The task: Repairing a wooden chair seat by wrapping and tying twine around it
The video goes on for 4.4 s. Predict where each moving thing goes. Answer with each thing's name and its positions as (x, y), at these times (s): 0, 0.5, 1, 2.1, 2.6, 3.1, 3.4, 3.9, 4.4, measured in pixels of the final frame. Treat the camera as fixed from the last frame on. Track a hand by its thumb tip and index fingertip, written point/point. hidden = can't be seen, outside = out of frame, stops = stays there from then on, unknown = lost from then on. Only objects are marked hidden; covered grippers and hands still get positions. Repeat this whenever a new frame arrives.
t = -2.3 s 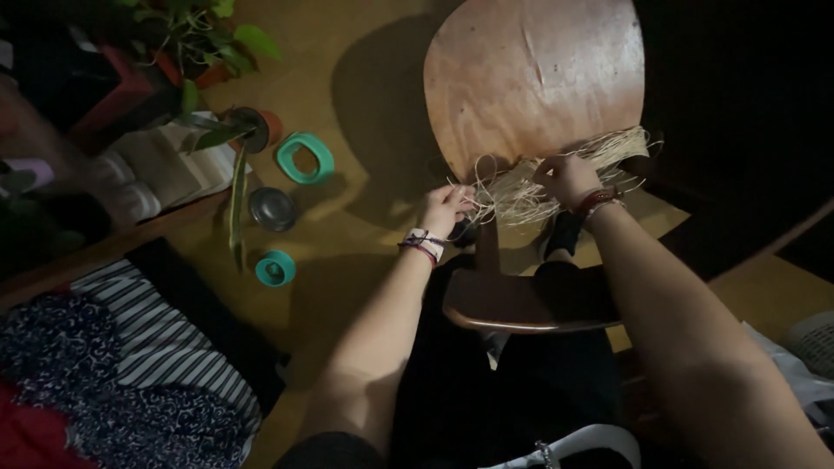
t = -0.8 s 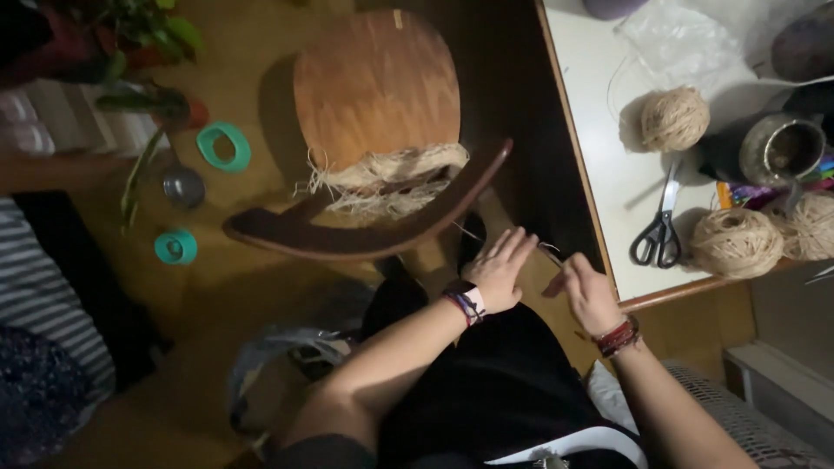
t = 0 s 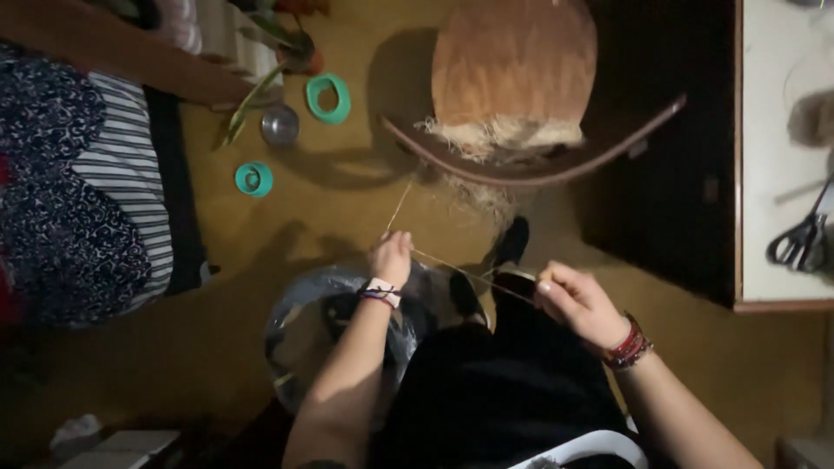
loose strand of beige twine: (450, 266) (448, 174) (452, 129) (452, 150) (447, 150) (478, 123) (523, 91) (650, 87) (711, 191)
left hand: (408, 234)/(407, 240) (353, 126)/(372, 119) (460, 15)/(474, 53) (407, 124)/(402, 124) (403, 120)/(399, 120) (420, 114)/(427, 118) (485, 98)/(493, 106) (584, 40)/(602, 44) (746, 155)/(760, 169)
right hand: (542, 281)/(543, 300) (523, 195)/(528, 203) (489, 135)/(499, 130) (539, 137)/(533, 143) (487, 157)/(489, 157) (552, 90)/(547, 94) (568, 56)/(563, 61) (684, 112)/(693, 116) (712, 206)/(705, 207)

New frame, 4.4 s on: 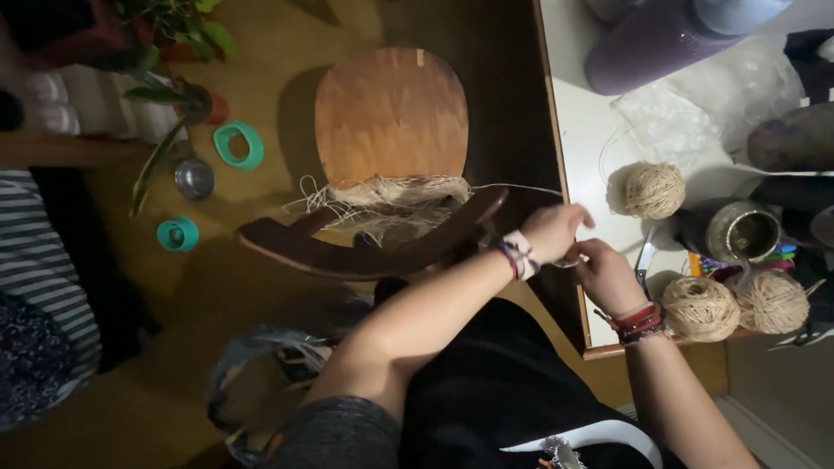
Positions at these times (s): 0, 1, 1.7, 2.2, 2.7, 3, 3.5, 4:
loose strand of beige twine: (563, 248) (426, 304) (326, 320) (288, 289) (330, 222) (285, 234) (279, 233) (419, 161)
left hand: (580, 222)/(594, 231) (343, 299)/(351, 302) (321, 359)/(327, 362) (276, 336)/(295, 280) (210, 232)/(218, 221) (212, 138)/(243, 156) (211, 170)/(222, 177) (388, 199)/(385, 143)
right hand: (569, 257)/(567, 255) (465, 335)/(472, 329) (366, 317)/(364, 329) (288, 293)/(293, 316) (348, 187)/(356, 200) (324, 204)/(326, 205) (368, 178)/(361, 161) (369, 142)/(361, 145)

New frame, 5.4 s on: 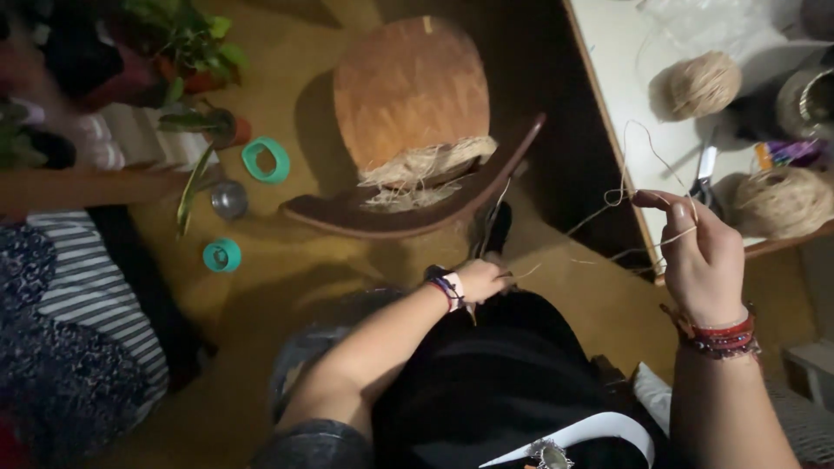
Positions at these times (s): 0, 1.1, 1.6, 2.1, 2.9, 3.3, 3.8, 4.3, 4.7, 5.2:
loose strand of beige twine: (606, 208) (463, 309) (497, 307) (524, 277) (494, 310) (495, 335) (505, 298) (509, 307) (492, 318) (489, 316)
left hand: (513, 279)/(501, 289) (449, 295)/(459, 259) (476, 340)/(482, 337) (507, 277)/(514, 276) (496, 351)/(496, 361) (481, 258)/(496, 247) (490, 343)/(497, 344) (503, 350)/(503, 368) (496, 302)/(512, 305) (494, 299)/(511, 297)
right hand: (677, 203)/(641, 198) (477, 332)/(475, 349) (505, 271)/(481, 273) (493, 319)/(494, 320) (518, 291)/(493, 296) (488, 374)/(489, 375) (529, 294)/(522, 315) (538, 283)/(519, 276) (489, 352)/(486, 350) (493, 349)/(498, 342)

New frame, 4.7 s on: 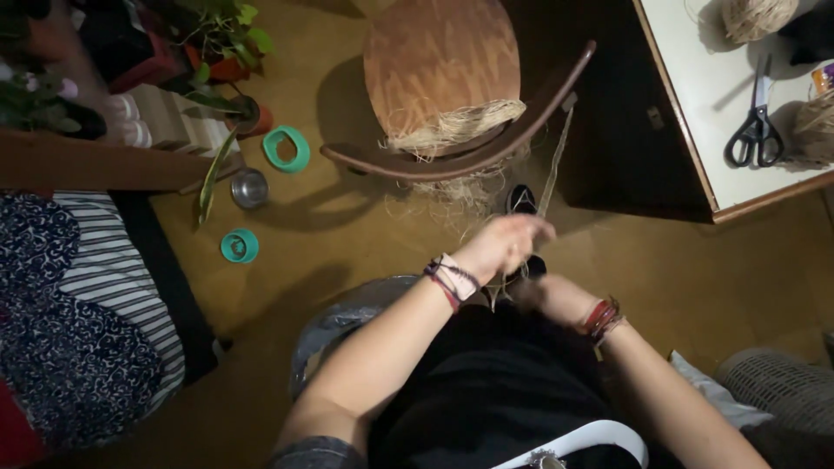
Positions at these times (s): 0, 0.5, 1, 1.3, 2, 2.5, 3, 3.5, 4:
loose strand of beige twine: (524, 261) (520, 261) (518, 258) (510, 243) (572, 222) (735, 224) (742, 182) (806, 212) (826, 238)
left hand: (531, 236)/(547, 238) (527, 236)/(545, 234) (514, 223)/(531, 219) (512, 285)/(516, 295) (487, 198)/(493, 212) (698, 225)/(703, 216) (703, 199)/(700, 208) (790, 213)/(774, 211) outside
right hand: (519, 301)/(515, 302) (524, 297)/(528, 293) (525, 293)/(525, 305) (523, 245)/(513, 242) (675, 255)/(672, 256) (791, 234)/(776, 233) outside/(820, 132) (814, 231)/(795, 225) (826, 245)/(806, 250)

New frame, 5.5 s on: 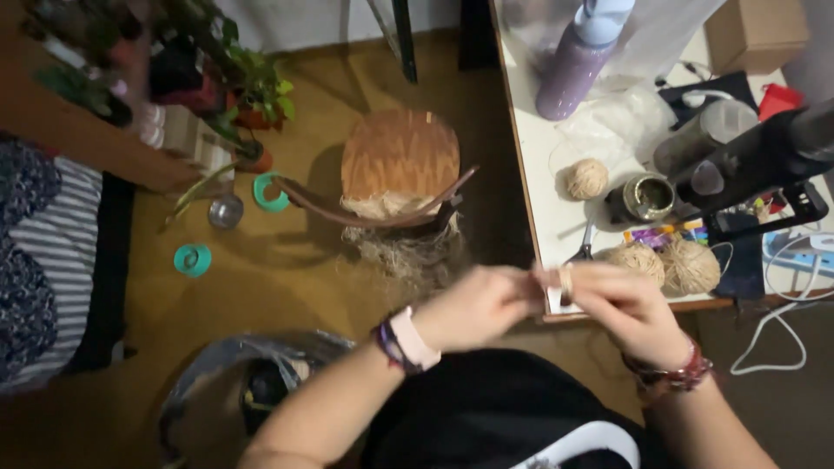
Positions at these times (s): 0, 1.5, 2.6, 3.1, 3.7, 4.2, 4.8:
loose strand of beige twine: (560, 281) (555, 285) (553, 282) (527, 287) (523, 292) (519, 299) (514, 281)
left hand: (537, 289)/(534, 304) (546, 287)/(543, 283) (531, 309)/(544, 247) (525, 289)/(517, 287) (511, 272)/(510, 272) (507, 242)/(510, 253) (517, 269)/(517, 276)
right hand: (566, 305)/(546, 298) (557, 291)/(550, 303) (568, 286)/(556, 303) (534, 283)/(530, 286) (533, 289)/(534, 287) (524, 292)/(525, 293) (521, 278)/(524, 277)

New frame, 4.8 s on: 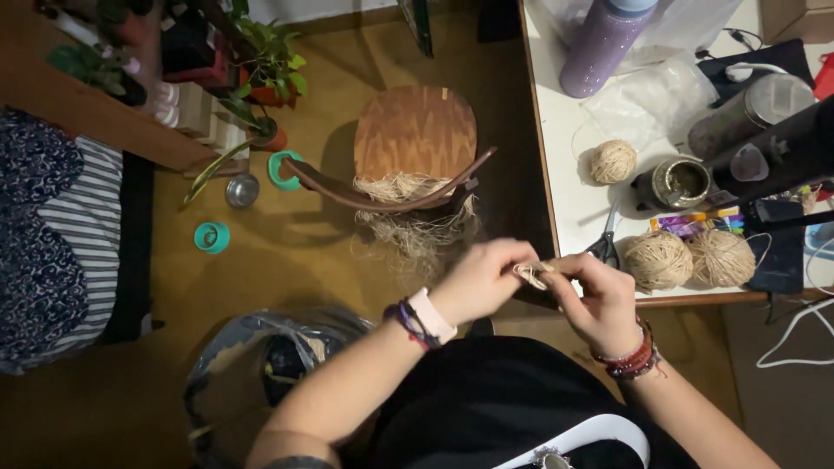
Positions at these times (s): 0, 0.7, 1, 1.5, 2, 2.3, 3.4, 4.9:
loose strand of beige twine: (529, 274) (520, 291) (540, 271) (545, 265) (539, 265) (552, 275) (536, 322) (533, 293)
left hand: (532, 261)/(532, 268) (529, 241)/(534, 248) (535, 286)/(539, 290) (536, 299)/(537, 302) (533, 296)/(537, 294) (541, 285)/(543, 297) (527, 285)/(532, 294) (535, 302)/(525, 317)
right hand: (537, 270)/(539, 270) (527, 290)/(528, 286) (544, 273)/(551, 276) (553, 279)/(562, 274) (551, 283)/(561, 281) (552, 288)/(563, 287) (548, 311)/(557, 307) (535, 301)/(525, 282)

